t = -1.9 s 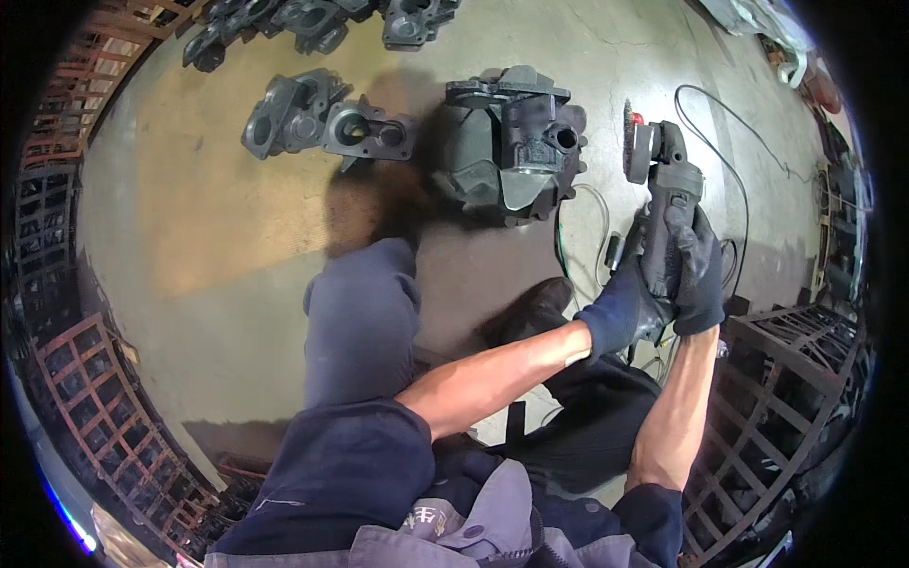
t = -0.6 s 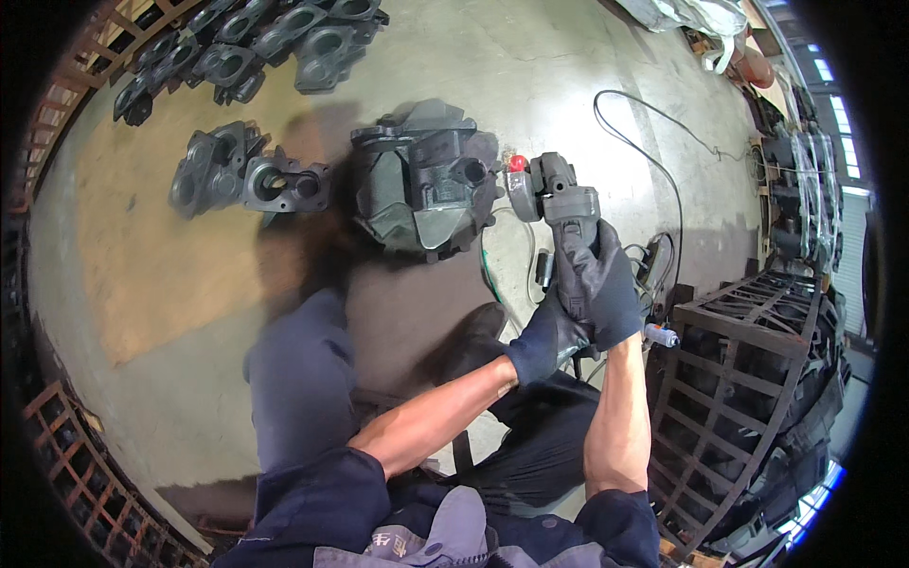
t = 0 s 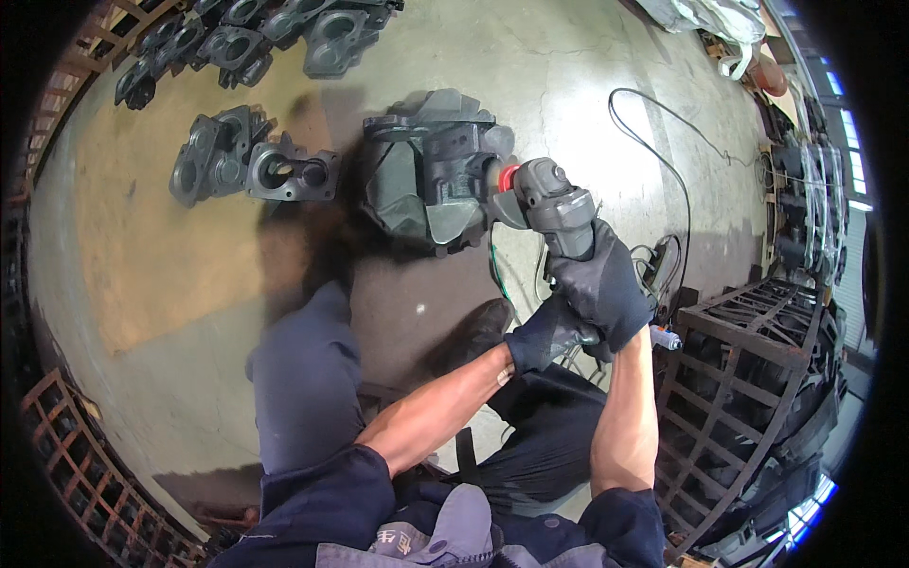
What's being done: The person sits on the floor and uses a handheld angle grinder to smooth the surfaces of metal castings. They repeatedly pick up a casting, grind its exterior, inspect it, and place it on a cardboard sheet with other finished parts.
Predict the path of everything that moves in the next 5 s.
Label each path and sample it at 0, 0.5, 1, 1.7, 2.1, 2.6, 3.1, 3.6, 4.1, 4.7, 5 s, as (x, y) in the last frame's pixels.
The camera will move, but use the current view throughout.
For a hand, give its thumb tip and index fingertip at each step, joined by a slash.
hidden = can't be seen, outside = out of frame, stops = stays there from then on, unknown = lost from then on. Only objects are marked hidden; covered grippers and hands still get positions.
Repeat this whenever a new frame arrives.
angle grinder with red guard fitting: (560, 220) (543, 210) (539, 205) (540, 204) (539, 203) (541, 204) (546, 201) (544, 196) (542, 193) (536, 200) (557, 208)
left hand: (597, 330)/(603, 298) (581, 290)/(592, 275) (582, 302)/(586, 267) (582, 305)/(586, 271) (580, 298)/(583, 269) (588, 298)/(591, 268) (584, 292)/(591, 268) (586, 296)/(591, 267) (581, 286)/(589, 263) (579, 312)/(583, 270) (590, 304)/(594, 275)
right hand: (558, 259)/(568, 240) (545, 249)/(565, 217) (547, 243)/(563, 219) (546, 248)/(567, 214) (544, 245)/(562, 217) (546, 248)/(567, 215) (548, 243)/(570, 213) (548, 238)/(568, 211) (545, 235)/(567, 208) (542, 245)/(562, 215) (556, 249)/(573, 226)

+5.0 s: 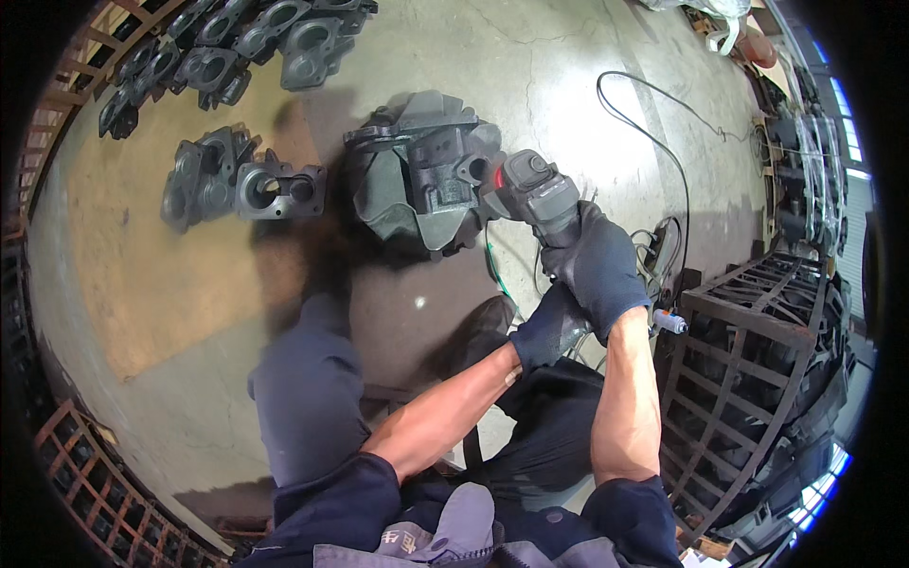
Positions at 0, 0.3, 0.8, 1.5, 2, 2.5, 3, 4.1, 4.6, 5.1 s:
angle grinder with red guard fitting: (551, 206) (541, 207) (538, 199) (623, 217) (584, 184) (549, 169) (562, 177) (569, 187) stops
straight die grinder: hidden hidden hidden hidden (602, 220) (573, 241) (632, 298) (558, 265) (530, 255) (531, 244)
left hand: (590, 302)/(593, 271) (586, 296)/(587, 272) (589, 305)/(592, 270) (628, 326)/(618, 290) (566, 246)/(555, 240) (546, 212)/(527, 188) (553, 218)/(542, 199) (608, 313)/(604, 331) (568, 268)/(570, 290) (566, 251)/(581, 275)
right hand: (552, 249)/(569, 224) (550, 250)/(566, 224) (545, 246)/(564, 215) (611, 245)/(622, 221) (584, 207)/(578, 207) (565, 245)/(571, 249) (632, 295)/(621, 292) (587, 201)/(532, 218) (544, 190)/(496, 222) (535, 183)/(501, 222)

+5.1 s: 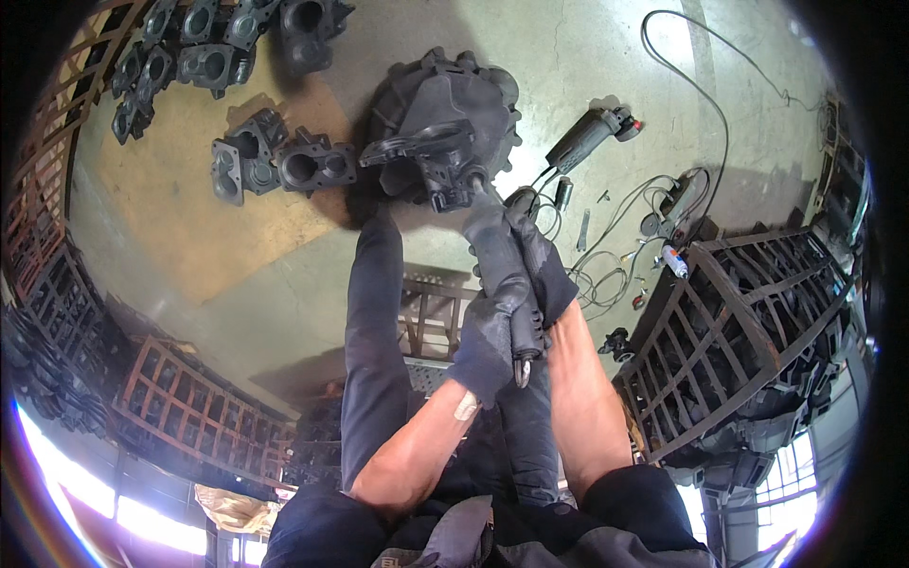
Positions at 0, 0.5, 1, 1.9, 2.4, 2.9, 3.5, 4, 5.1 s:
straight die grinder: (500, 260) (505, 253) (508, 245) (512, 238) (503, 249) (589, 274) (595, 210) (585, 206) (577, 203)
left hand: (513, 285)/(524, 299) (516, 271)/(527, 284) (526, 251)/(536, 260) (526, 243)/(542, 255) (519, 263)/(533, 278) (574, 332)/(555, 290) (442, 139)/(442, 119) (429, 146)/(445, 129) (432, 130)/(465, 116)
right hand: (514, 209)/(485, 231) (511, 207)/(487, 218) (520, 198)/(495, 216) (527, 202)/(494, 207) (520, 205)/(484, 218) (589, 274)/(569, 260) (598, 194)/(593, 197) (582, 192)/(587, 193) (562, 178)/(568, 177)

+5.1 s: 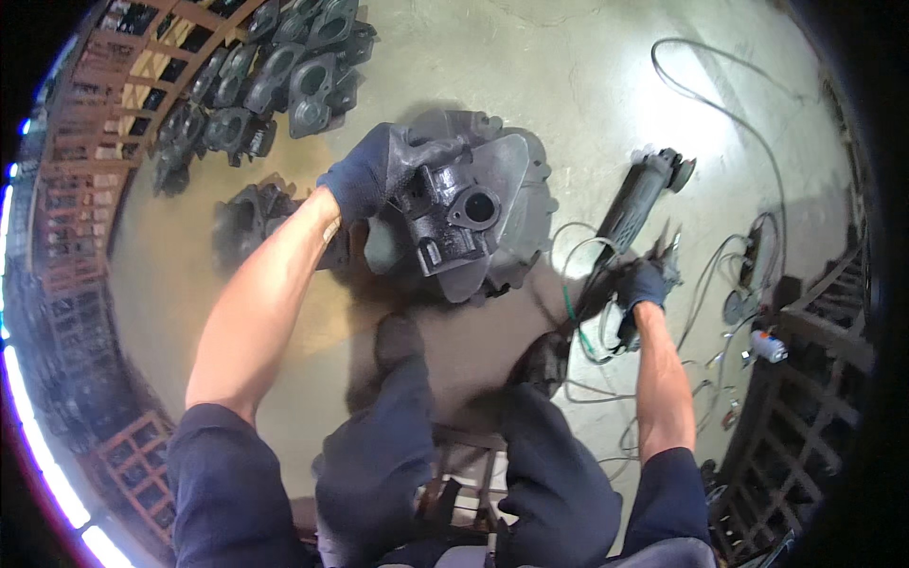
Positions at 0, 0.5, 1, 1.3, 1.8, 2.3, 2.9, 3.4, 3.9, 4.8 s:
black flanged metal casting: (447, 210) (461, 205) (470, 205) (463, 206) (470, 205) (468, 206) (459, 220) (386, 366) hidden hidden
short cylindrical plug gauge: hidden (647, 262) (447, 212) (438, 214) (424, 216) (412, 190) (610, 311) (541, 366) hidden hidden
left hand: (428, 170)/(466, 145) (468, 146)/(461, 147) (476, 142)/(471, 139) (470, 141)/(469, 142) (475, 140)/(472, 138) (474, 143)/(472, 141) (439, 187)/(462, 179) outside/(287, 486) unknown
right hand: (625, 271)/(632, 270) (667, 255)/(689, 227) (495, 216)/(509, 164) (489, 215)/(493, 170) (454, 163)/(480, 156) (454, 99)/(471, 165) (624, 284)/(620, 301) (497, 395)/(468, 382) unknown

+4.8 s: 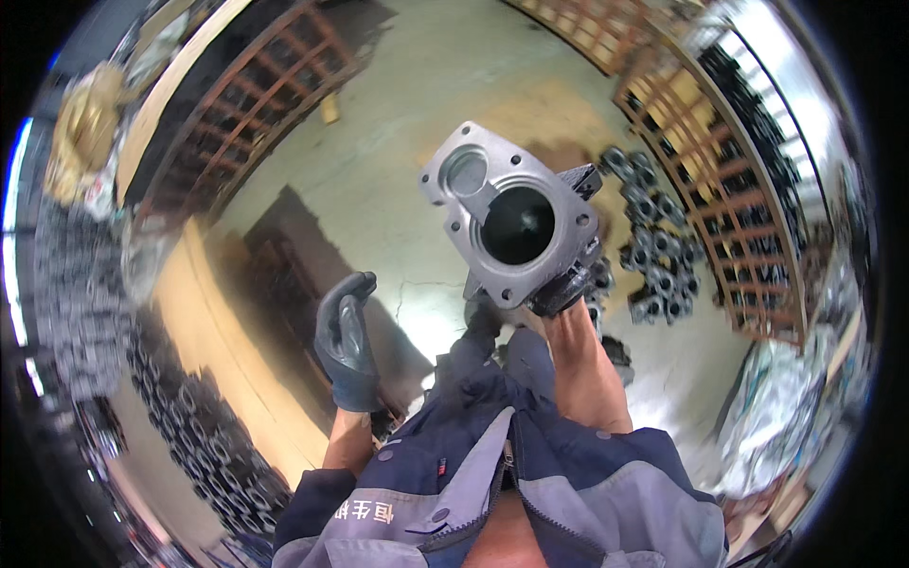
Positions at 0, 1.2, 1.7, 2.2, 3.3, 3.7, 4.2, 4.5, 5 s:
black flanged metal casting: (514, 220) (278, 261) (224, 328) (209, 358) (188, 354) (195, 339) (194, 333) (183, 332) (191, 317)
left hand: (353, 300)/(363, 279) (251, 347)/(244, 333) (207, 413)/(202, 407) (210, 394)/(211, 385) (208, 387)/(201, 371) (209, 373)/(206, 358) (210, 351)/(209, 343) (194, 356)/(196, 352) (184, 341)/(190, 342)
right hand: (515, 238)/(516, 218) (282, 264)/(269, 257) (231, 336)/(225, 332) (188, 337)/(196, 339) (163, 342)/(170, 344) (185, 327)/(193, 325) (182, 329)/(187, 325) (174, 323)/(180, 317) (183, 304)/(188, 304)

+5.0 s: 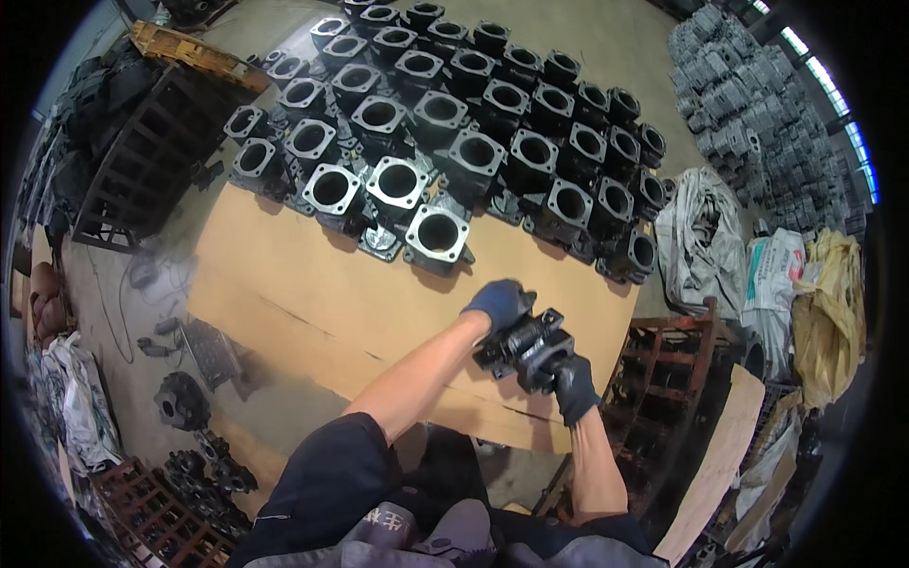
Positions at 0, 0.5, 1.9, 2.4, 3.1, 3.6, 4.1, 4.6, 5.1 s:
black flanged metal casting: (525, 348) (541, 294) (516, 238) (516, 241) hidden hidden hidden hidden hidden
left hand: (525, 300)/(519, 295) (324, 394)/(320, 385) (284, 476)/(287, 483) (271, 471)/(274, 476) (336, 541)/(340, 542) (359, 555)/(368, 554) (229, 521)/(231, 521) (206, 453)/(201, 461) (228, 435)/(222, 442)
right hand: (550, 357)/(544, 356) (554, 296)/(545, 294) (523, 238)/(519, 240) (527, 237)/(523, 239) (463, 349)/(458, 361) (275, 358)/(285, 359) (196, 389)/(204, 386) (140, 345)/(144, 342) (181, 343)/(185, 339)

